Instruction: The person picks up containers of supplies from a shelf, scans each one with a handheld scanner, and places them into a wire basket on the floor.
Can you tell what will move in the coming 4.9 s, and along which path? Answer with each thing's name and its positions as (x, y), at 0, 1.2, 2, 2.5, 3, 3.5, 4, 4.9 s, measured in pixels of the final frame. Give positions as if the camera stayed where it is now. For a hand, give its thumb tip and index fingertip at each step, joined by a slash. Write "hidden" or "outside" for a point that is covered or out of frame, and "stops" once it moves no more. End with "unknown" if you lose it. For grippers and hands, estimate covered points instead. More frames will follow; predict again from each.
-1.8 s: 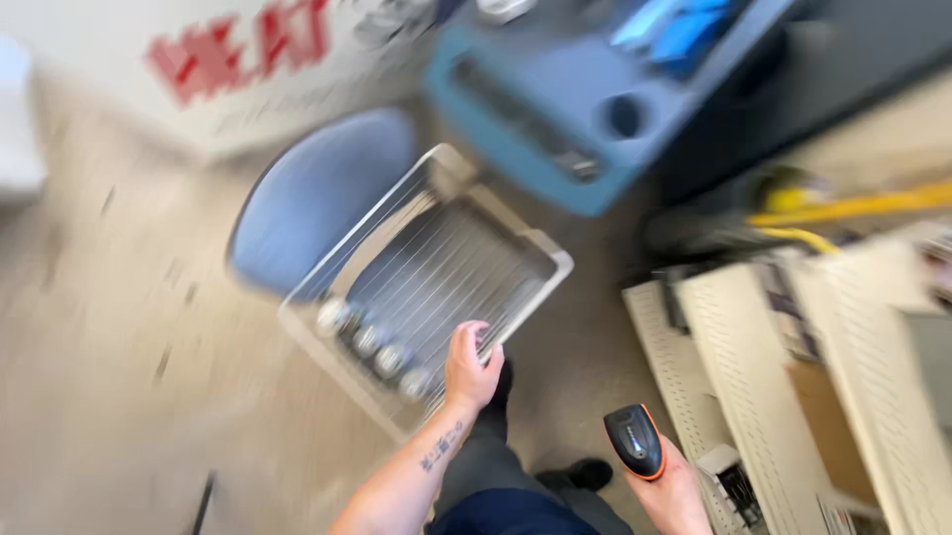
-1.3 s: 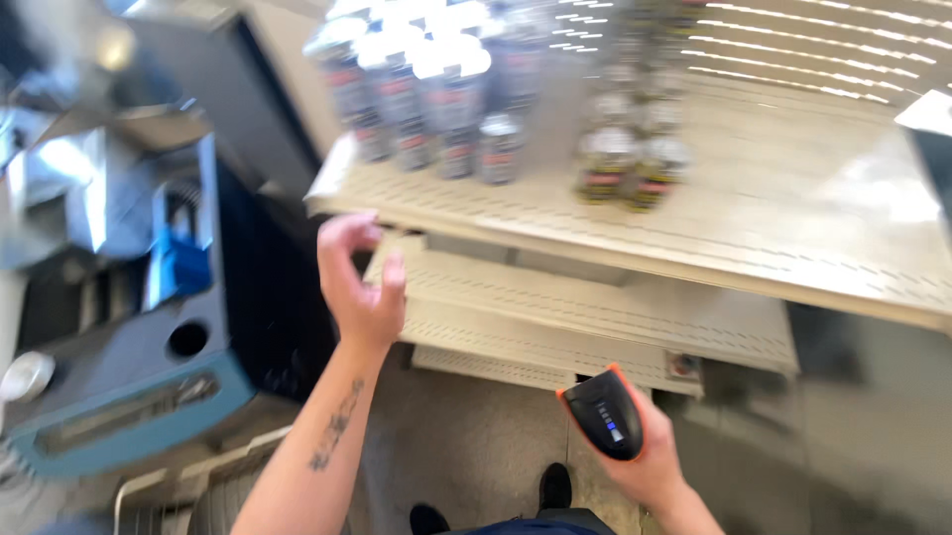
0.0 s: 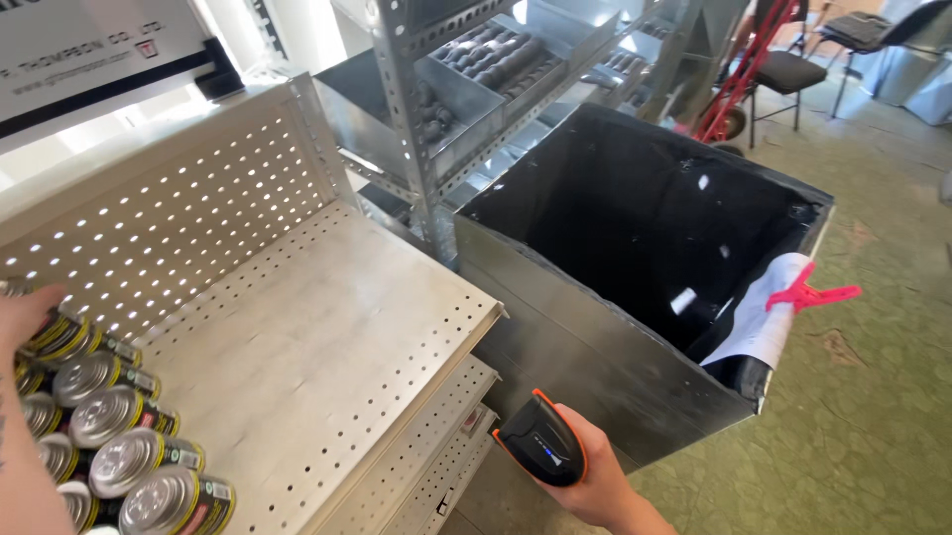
black and orange barcode scanner: (540, 440) (296, 363) (354, 403) (379, 495) outside outside outside outside
small yellow-labelled can: hidden (133, 386) (171, 420) outside outside outside outside outside
right hand: (525, 463)/(530, 415) (344, 374)/(339, 352) (416, 377)/(430, 375) outside/(326, 520) outside outside outside outside

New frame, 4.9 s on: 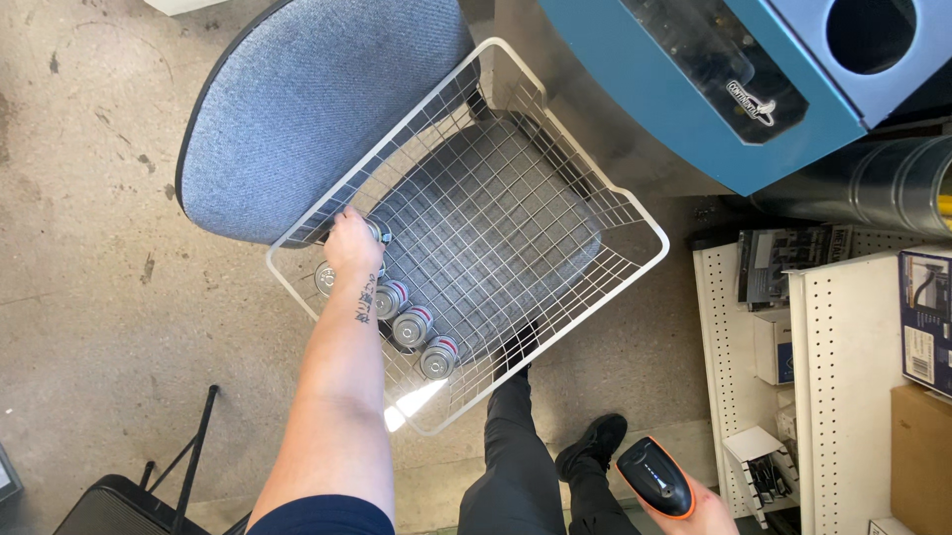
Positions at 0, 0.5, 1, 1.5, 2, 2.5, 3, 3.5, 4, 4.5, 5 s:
black and orange barcode scanner: (654, 477) (657, 480) (675, 482) outside outside outside outside hidden hidden hidden outside
small yellow-labelled can: (375, 233) (395, 242) (395, 256) stops
left hand: (386, 248)/(353, 218) (405, 254)/(370, 229) (477, 292)/(468, 280) outside unknown
right hand: (641, 502)/(653, 459) (644, 502)/(656, 461) (664, 515)/(674, 466) outside outside outside outside unknown

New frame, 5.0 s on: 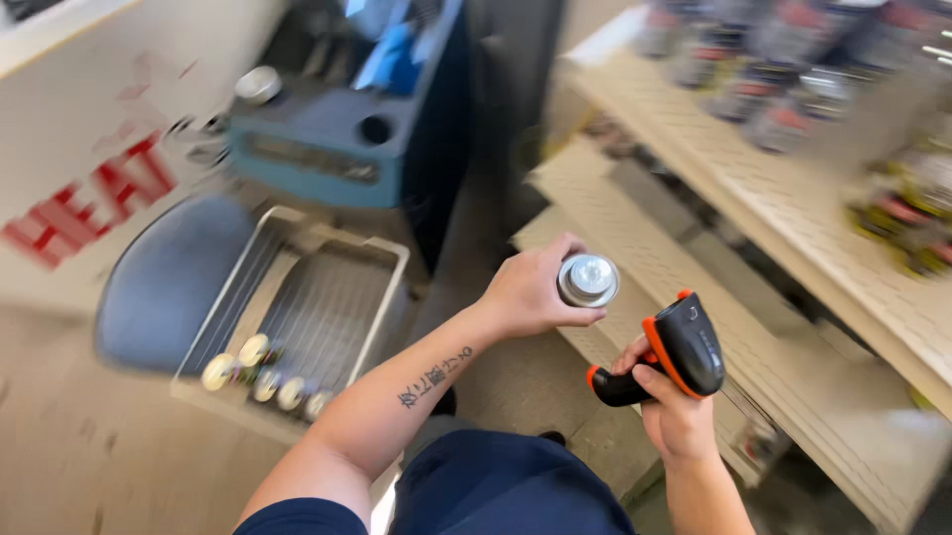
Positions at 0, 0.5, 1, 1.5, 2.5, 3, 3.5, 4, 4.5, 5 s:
black and orange barcode scanner: (681, 348) (457, 326) (489, 351) (501, 356) (524, 326) (722, 430) outside outside outside outside
small yellow-labelled can: (588, 281) (295, 327) (238, 344) (247, 348) (237, 335) stops
left hand: (602, 313)/(586, 254) (317, 337)/(290, 318) (255, 350)/(227, 346) (264, 354)/(232, 346) (394, 268)/(380, 245) (805, 179)/(825, 128) outside outside outside outside
right hand: (642, 374)/(640, 353) (448, 355)/(453, 355) (478, 377)/(486, 370) (491, 380)/(498, 367) (503, 347)/(517, 337) (682, 431)/(695, 434) outside outside outside outside

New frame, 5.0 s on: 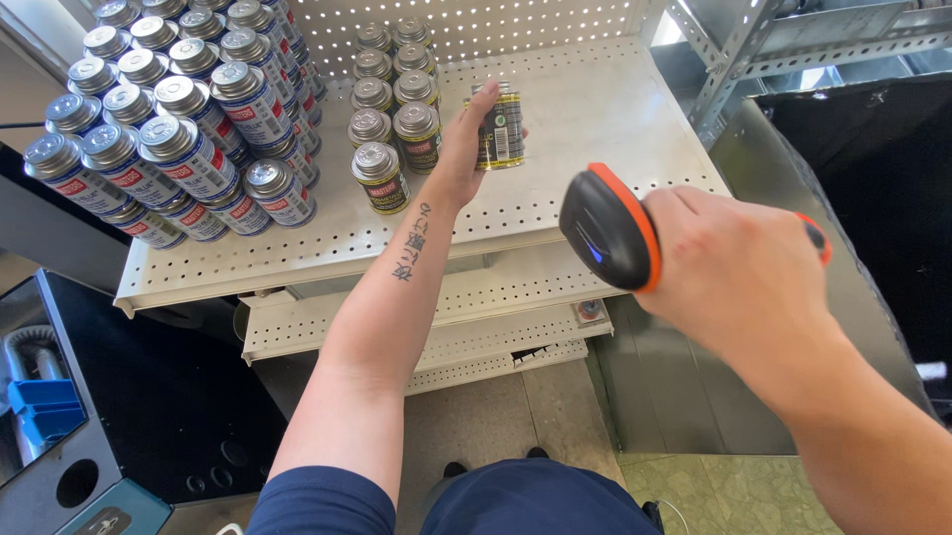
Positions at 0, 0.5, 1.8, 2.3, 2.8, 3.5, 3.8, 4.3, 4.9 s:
black and orange barcode scanner: (611, 229) (589, 149) outside outside outside outside (332, 454) (533, 299) (539, 173)
small yellow-labelled can: (498, 126) (469, 144) outside outside stops
small yellow-labelled can: (379, 177) (379, 177) (379, 177) (379, 177) (379, 177) (379, 177) (379, 177) (379, 177) (392, 136)
left hand: (495, 89)/(509, 103) (470, 113)/(480, 127) outside outside outside outside outside (346, 231)/(318, 212) (410, 118)/(390, 109)
right hand: (673, 239)/(683, 252) (597, 192)/(612, 177) outside outside outside/(392, 532) outside (337, 485)/(343, 460) (522, 327)/(526, 337) (569, 213)/(586, 187)

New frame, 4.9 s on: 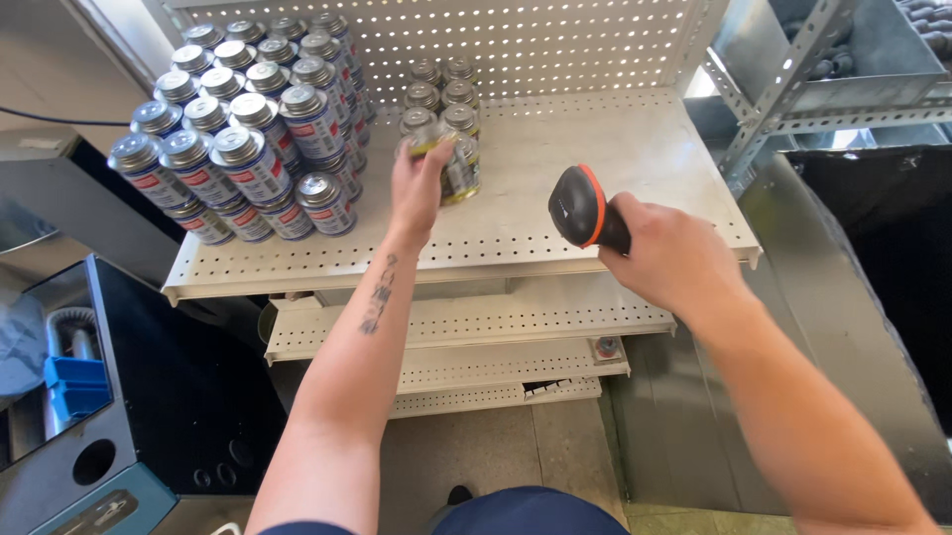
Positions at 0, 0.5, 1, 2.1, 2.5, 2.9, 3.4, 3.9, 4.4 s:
black and orange barcode scanner: (583, 210) (591, 248) (579, 236) (218, 394) (273, 534) outside outside outside (345, 523)
small yellow-labelled can: (445, 163) (492, 154) (500, 150) (250, 530) outside outside outside outside outside
left hand: (463, 149)/(445, 139) (478, 117)/(498, 124) (490, 116)/(507, 126) (298, 508)/(254, 505) outside outside outside outside outside
right hand: (610, 251)/(628, 227) (636, 292)/(661, 269) (622, 279)/(656, 258) (216, 433)/(216, 422) outside outside outside outside outside

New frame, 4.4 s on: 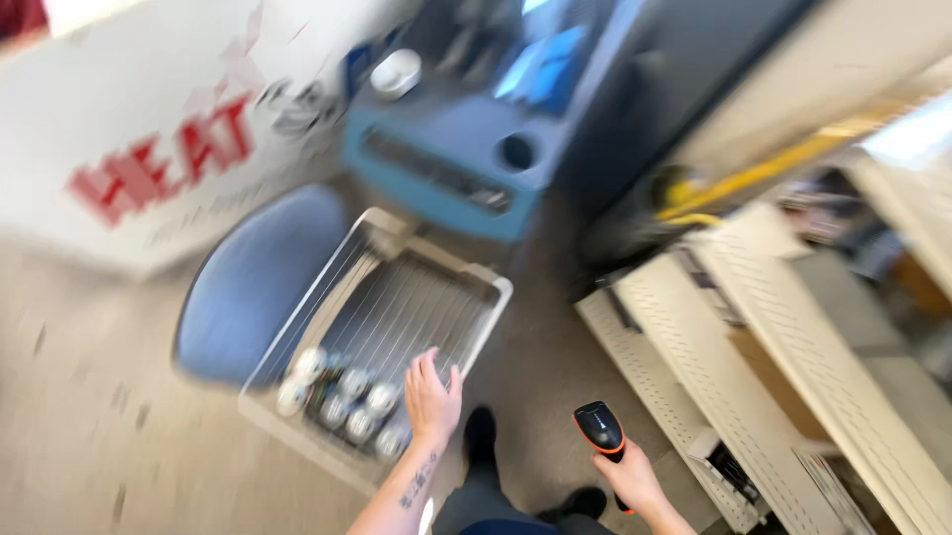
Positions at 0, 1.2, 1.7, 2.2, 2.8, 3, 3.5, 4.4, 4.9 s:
black and orange barcode scanner: (599, 429) outside outside outside outside outside outside (567, 414) (550, 403)
small yellow-labelled can: hidden outside outside outside outside outside outside (429, 435) (391, 424)
left hand: (453, 367)/(435, 350) outside outside outside outside outside outside (456, 448)/(426, 419) (409, 423)/(382, 420)
right hand: (598, 459)/(604, 458) outside outside outside outside outside outside (558, 443)/(563, 430) (549, 429)/(551, 414)

